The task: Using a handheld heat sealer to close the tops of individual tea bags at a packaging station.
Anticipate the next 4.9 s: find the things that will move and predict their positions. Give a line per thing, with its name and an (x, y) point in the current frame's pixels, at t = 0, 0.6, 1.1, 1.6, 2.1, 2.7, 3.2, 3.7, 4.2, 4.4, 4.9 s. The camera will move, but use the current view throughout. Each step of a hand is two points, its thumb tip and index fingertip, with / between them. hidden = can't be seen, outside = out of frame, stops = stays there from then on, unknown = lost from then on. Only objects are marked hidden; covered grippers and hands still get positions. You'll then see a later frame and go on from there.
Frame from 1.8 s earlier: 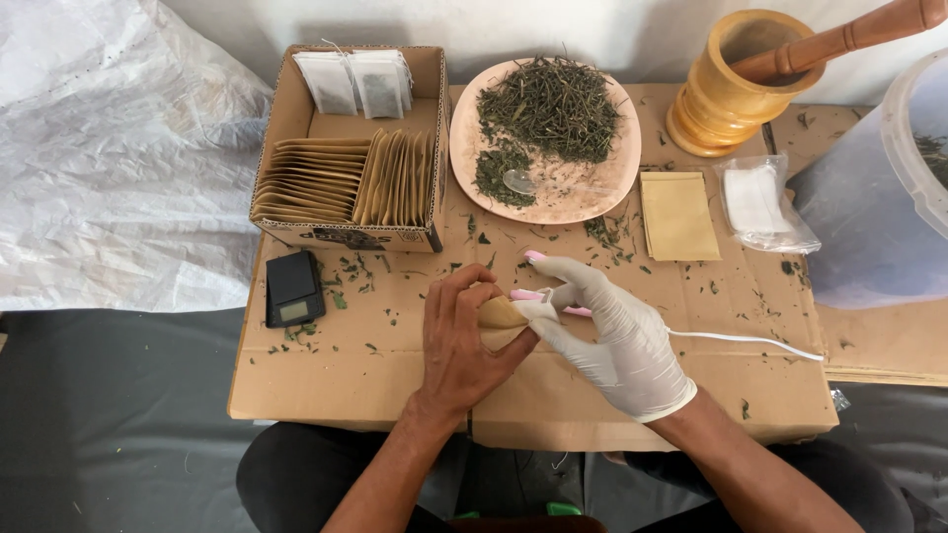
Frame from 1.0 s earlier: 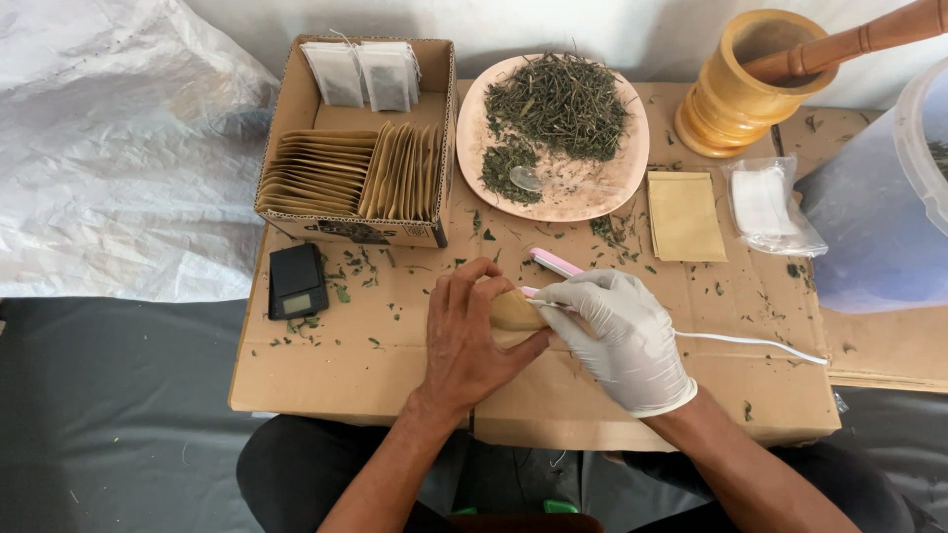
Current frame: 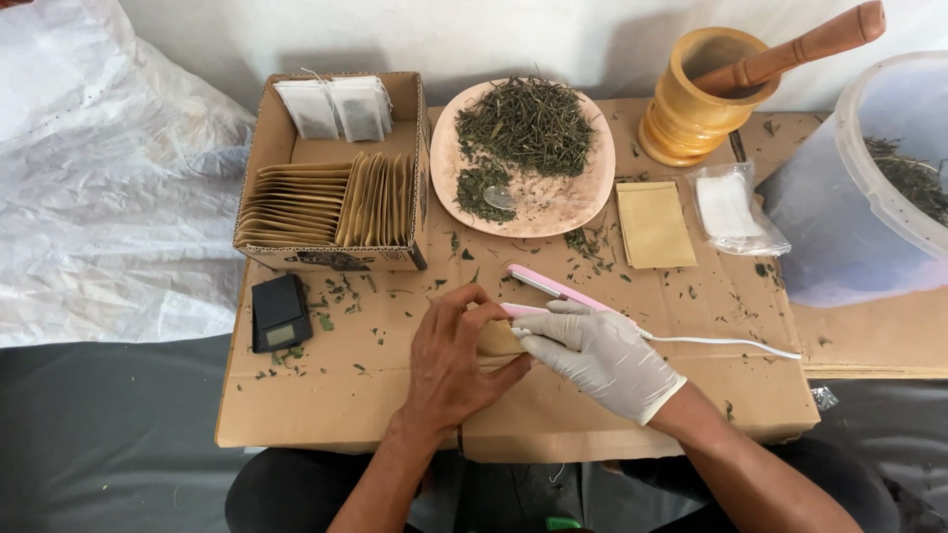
brown kraft paper pouch: (498, 339) (495, 306) (477, 325) (488, 343) (501, 336) (511, 344) (508, 344) (490, 311) (503, 327) (511, 357) (509, 362)
left hand: (530, 355)/(503, 313) (456, 347)/(429, 249) (430, 307)/(461, 292) (474, 336)/(466, 288) (439, 314)/(490, 296) (494, 361)/(512, 306) (503, 363)/(519, 312) (476, 328)/(499, 295) (492, 344)/(504, 340) (492, 343)/(505, 310) (483, 312)/(487, 295)
right hand: (526, 340)/(514, 324) (549, 318)/(538, 300) (522, 372)/(486, 320) (524, 388)/(488, 332) (522, 386)/(496, 341) (526, 373)/(497, 324) (537, 366)/(512, 343) (548, 315)/(547, 268) (542, 306)/(551, 327) (544, 326)/(558, 341) (517, 327)/(511, 304)

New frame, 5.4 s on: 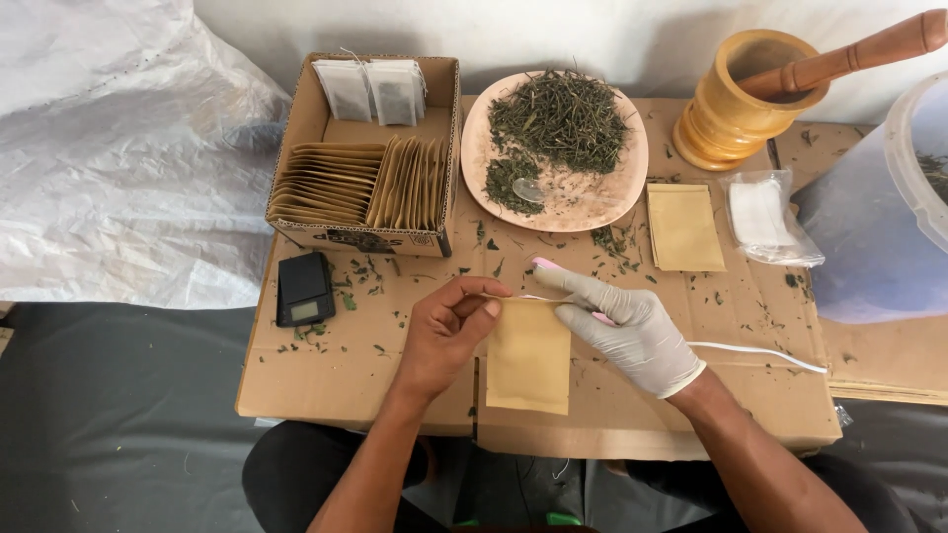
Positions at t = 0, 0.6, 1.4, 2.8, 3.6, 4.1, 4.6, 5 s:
brown kraft paper pouch: (529, 355) (535, 324) (500, 296) (543, 338) (534, 349) (540, 337) (538, 329) (538, 329)
pink handheld heat sealer: (592, 303) (592, 303) (613, 279) (599, 309) (581, 321) (578, 317) stops
left hand: (497, 302)/(507, 290) (530, 323)/(525, 279) (492, 290)/(491, 280) (533, 328)/(536, 317) (536, 331)/(530, 289) stops
right hand: (548, 311)/(539, 277) (559, 292)/(555, 276) (593, 305)/(608, 262) (584, 334)/(580, 290) (570, 348)/(566, 304) (577, 337)/(565, 294) (567, 327)/(555, 290) (564, 322)/(555, 289)

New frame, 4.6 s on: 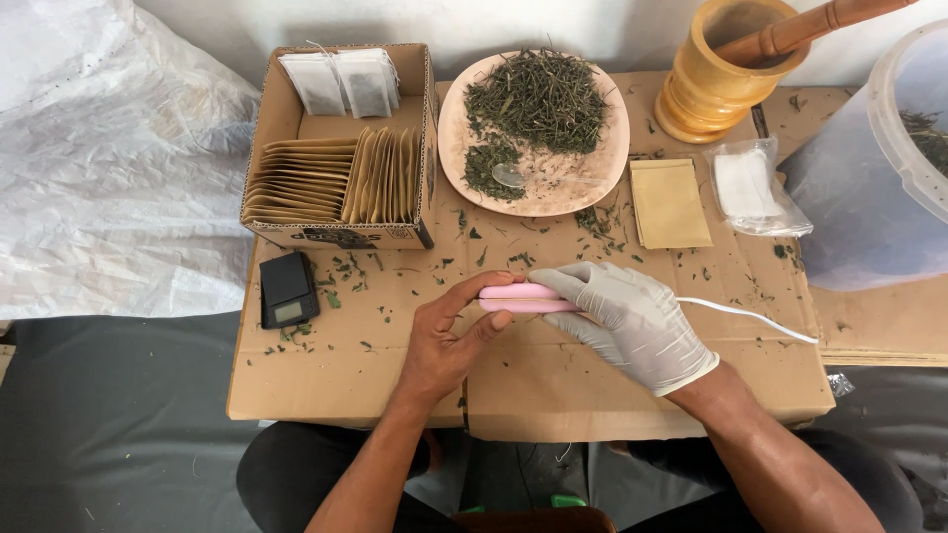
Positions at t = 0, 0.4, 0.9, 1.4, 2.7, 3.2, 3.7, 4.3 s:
left hand: (511, 314)/(508, 274) (510, 316)/(506, 276) (506, 318)/(494, 266) (513, 312)/(513, 308) (508, 310)/(509, 313) (510, 311)/(509, 317) (507, 311)/(508, 312) (513, 310)/(513, 310)

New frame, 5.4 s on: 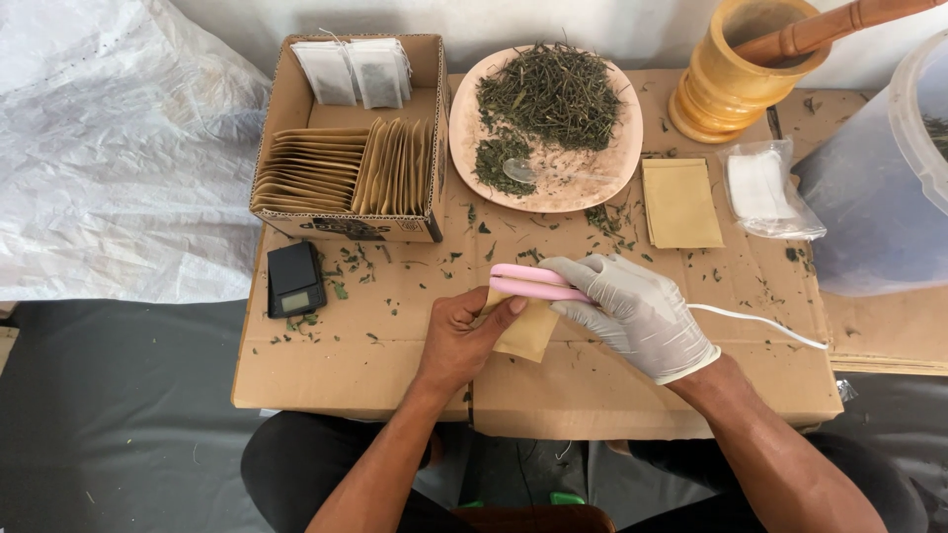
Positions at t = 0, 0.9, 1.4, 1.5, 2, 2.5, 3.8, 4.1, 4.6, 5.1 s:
brown kraft paper pouch: (524, 324) (525, 325) (524, 325) (523, 325) (507, 302) (467, 278) (356, 135) (358, 136) (370, 135) (378, 143)
pink handheld heat sealer: (558, 286) (558, 285) (560, 285) (559, 285) (586, 267) (604, 251) (573, 274) stops
left hand: (516, 306)/(518, 303) (521, 304)/(522, 304) (519, 305)/(521, 303) (522, 303)/(524, 302) (506, 295)/(506, 292) (473, 263)/(467, 255) (348, 126)/(349, 128) (351, 127)/(347, 135) (369, 132)/(355, 68) (407, 134)/(366, 72)
right hand: (561, 301)/(552, 269) (562, 301)/(555, 267) (563, 300)/(557, 266) (563, 301)/(557, 266) (585, 295)/(580, 237) (597, 273)/(604, 226) (564, 299)/(570, 248) (564, 297)/(575, 262) (563, 300)/(571, 253) (566, 298)/(564, 247)

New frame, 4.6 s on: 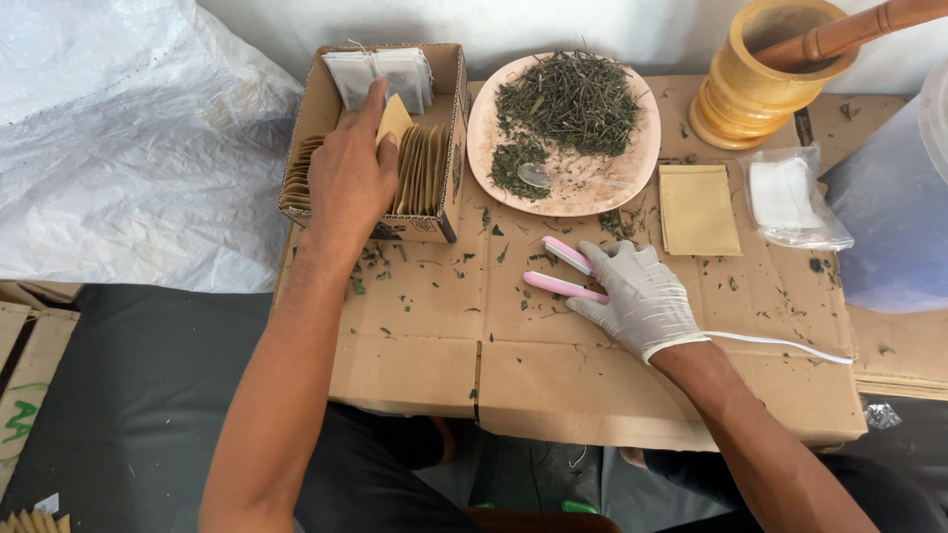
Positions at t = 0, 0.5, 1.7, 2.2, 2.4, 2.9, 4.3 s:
brown kraft paper pouch: (394, 141) (401, 148) (395, 160) (401, 164) stops
left hand: (390, 137)/(378, 78) (424, 139)/(388, 81) (402, 139)/(394, 149) (397, 154)/(395, 152) (399, 148)/(400, 144) (399, 145)/(401, 138) (500, 295)/(510, 276)
right hand: (575, 305)/(585, 258) (578, 303)/(577, 252) (576, 305)/(581, 251) (573, 305)/(581, 251) (575, 304)/(581, 251) (574, 304)/(579, 251) (591, 300)/(603, 250)

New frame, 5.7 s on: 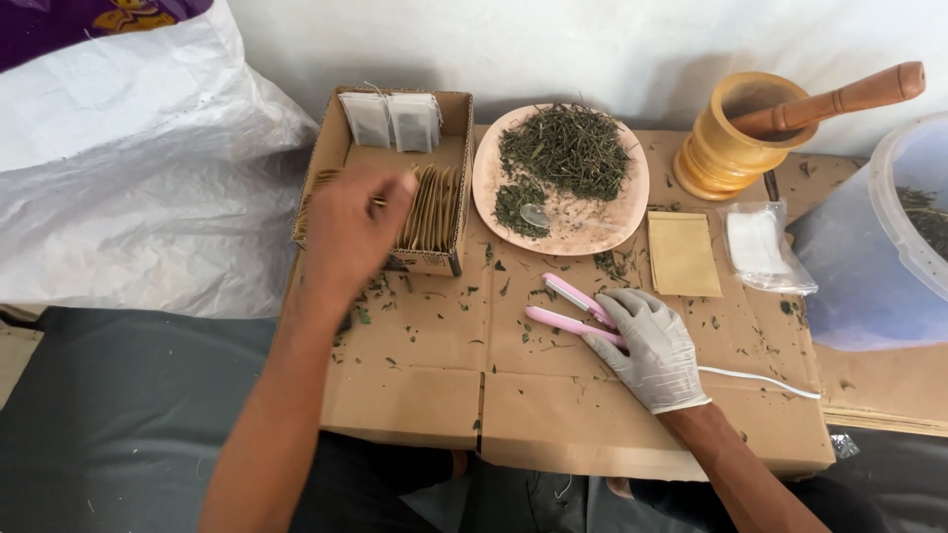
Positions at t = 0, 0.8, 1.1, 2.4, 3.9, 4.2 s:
white tea bag with string: (366, 120) (359, 106) (361, 108) (440, 109) (611, 335) (606, 334)
left hand: (414, 178)/(413, 180) (406, 129)/(380, 123) (413, 134)/(379, 129) (437, 136)/(427, 137) (609, 322)/(605, 316) (601, 316)/(601, 307)
right hand: (585, 338)/(596, 295) (583, 340)/(595, 296) (583, 339)/(594, 296) (618, 319)/(623, 289) (621, 317)/(619, 301) (612, 321)/(613, 319)

